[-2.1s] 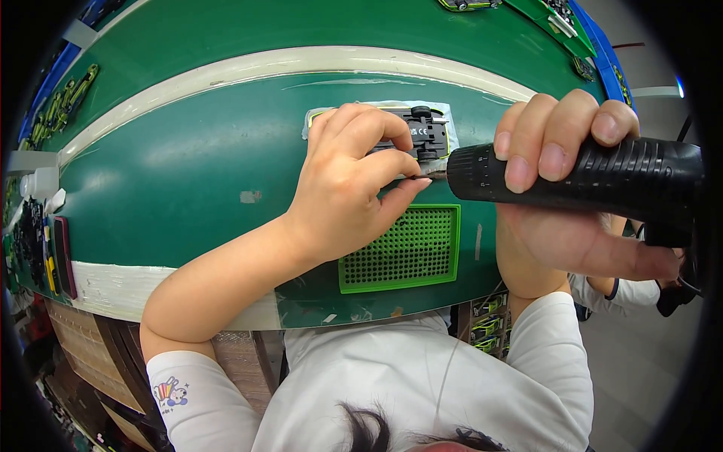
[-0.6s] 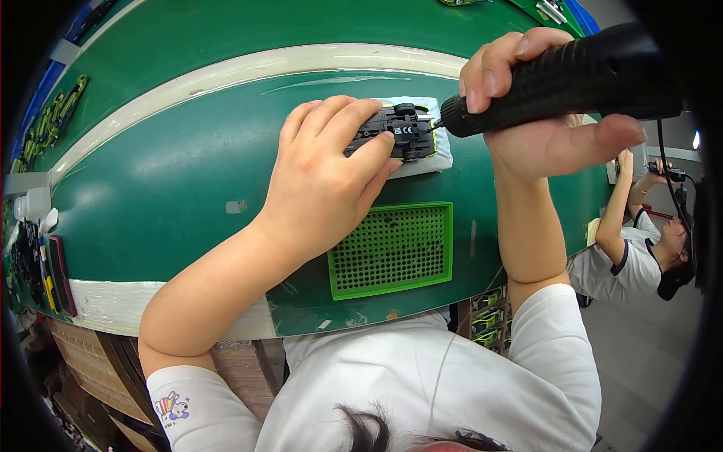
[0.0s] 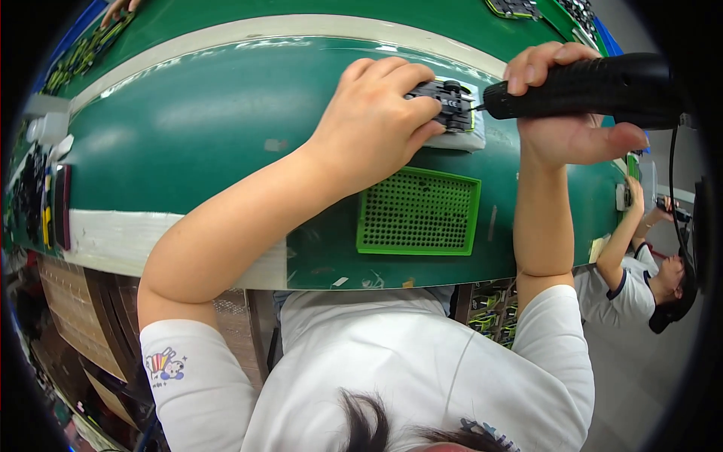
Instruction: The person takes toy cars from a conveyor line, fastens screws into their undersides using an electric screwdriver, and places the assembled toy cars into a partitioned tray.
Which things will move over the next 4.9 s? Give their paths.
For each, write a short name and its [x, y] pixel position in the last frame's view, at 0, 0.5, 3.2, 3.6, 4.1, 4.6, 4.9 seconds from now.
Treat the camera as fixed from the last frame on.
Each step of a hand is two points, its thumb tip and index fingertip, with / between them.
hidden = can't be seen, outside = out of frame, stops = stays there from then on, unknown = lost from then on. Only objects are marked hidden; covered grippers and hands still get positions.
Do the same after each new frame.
black electric screwdriver: [587, 88] [531, 169] [507, 161] [543, 113] [494, 9] outside outside
black and lime toy car: [432, 106] [420, 97] [411, 95] [405, 96] [414, 100] [417, 102] [410, 104]
left hand: [431, 127]/[434, 106] [398, 127]/[406, 63] [354, 142]/[362, 58] [366, 137]/[363, 62] [372, 131]/[366, 70] stops
right hand: [647, 184]/[566, 62] [600, 309]/[482, 130] [583, 301]/[445, 128] [662, 269]/[545, 55] [662, 105]/outside [673, 148]/outside [657, 124]/outside

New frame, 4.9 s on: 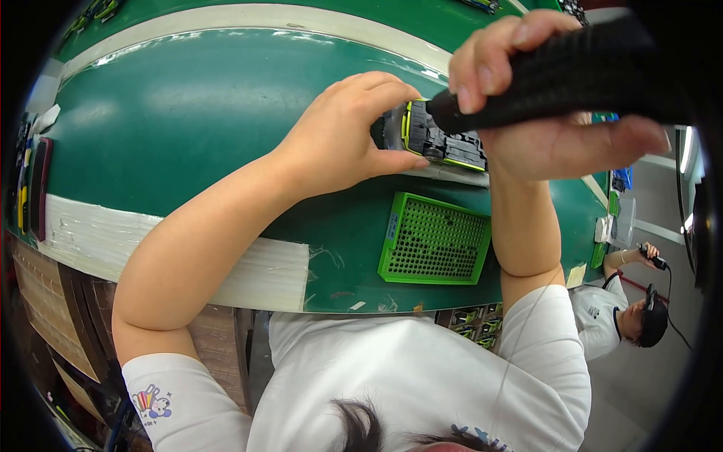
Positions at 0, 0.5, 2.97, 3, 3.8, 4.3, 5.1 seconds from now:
black electric screwdriver: [548, 77] [578, 86] [653, 171] [655, 171] [656, 166] [660, 192] [559, 274]
black and lime toy car: hidden outside outside outside outside [524, 164] [468, 142]
left hand: [411, 157]/[413, 96] [418, 155]/[424, 96] [122, 345]/[122, 350] [101, 330]/[100, 334] outside [436, 161]/[454, 130] [472, 162]/[472, 130]
right hand: [667, 233]/[533, 56] [624, 168]/[522, 47] [684, 219]/[667, 141] [684, 228]/[671, 149] [692, 218]/[671, 148] unknown

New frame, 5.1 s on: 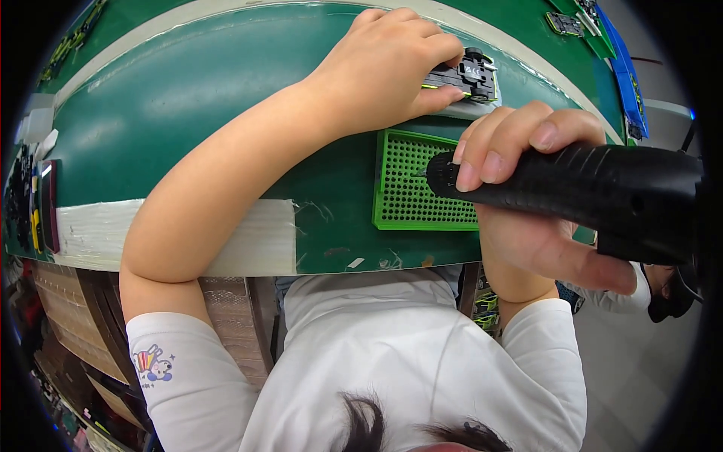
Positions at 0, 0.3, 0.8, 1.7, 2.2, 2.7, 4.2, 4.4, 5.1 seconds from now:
black electric screwdriver: [571, 186] [565, 187] [567, 196] [634, 118] [615, 62] [603, 59] [552, 153] [547, 148] [573, 151]
black and lime toy car: [450, 77] [450, 79] [449, 79] [449, 70] [463, 67] [456, 67] [448, 76] [446, 77] [433, 67]
left hand: [455, 93]/[448, 61] [453, 96]/[449, 62] [455, 97]/[450, 63] [435, 94]/[437, 64] [430, 98]/[439, 64] [425, 99]/[435, 66] [450, 95]/[445, 66] [448, 97]/[442, 67] [452, 39]/[433, 4]
right hand: [617, 320]/[551, 133] [605, 323]/[543, 138] [592, 333]/[532, 149] [689, 255]/[638, 74] [684, 183]/[603, 34] [669, 159]/[585, 31] [630, 297]/[520, 96] [619, 291]/[512, 102] [606, 306]/[492, 115]

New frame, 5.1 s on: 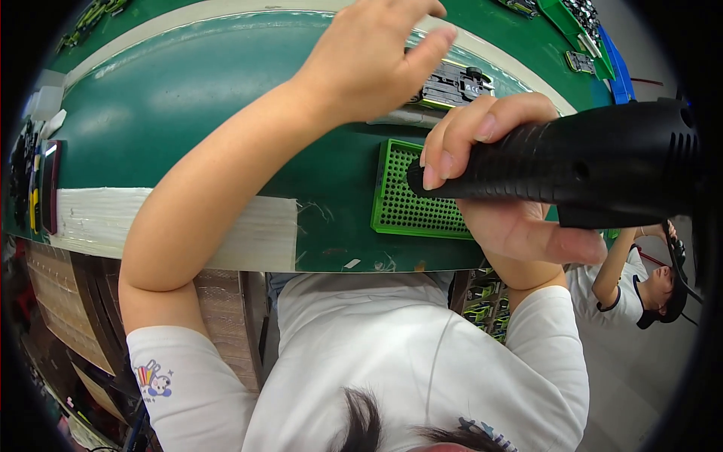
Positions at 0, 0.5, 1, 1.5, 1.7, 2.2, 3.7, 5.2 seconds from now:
black electric screwdriver: [559, 160] [576, 135] [537, 15] outside [502, 1] [568, 22] hidden [616, 37]
black and lime toy car: [446, 86] [446, 86] [426, 79] [426, 81] [428, 84] [433, 82] [154, 143] outside
left hand: [457, 57]/[442, 23] [366, 93]/[384, 36] [391, 111]/[389, 52] [396, 111]/[390, 58] [400, 111]/[392, 63] [396, 108]/[393, 54] [155, 166]/[135, 131] [206, 4]/outside
right hand: [590, 301]/[489, 127] [655, 278]/[564, 81] [664, 165]/outside [667, 133]/outside [657, 125]/outside [616, 88]/outside unknown

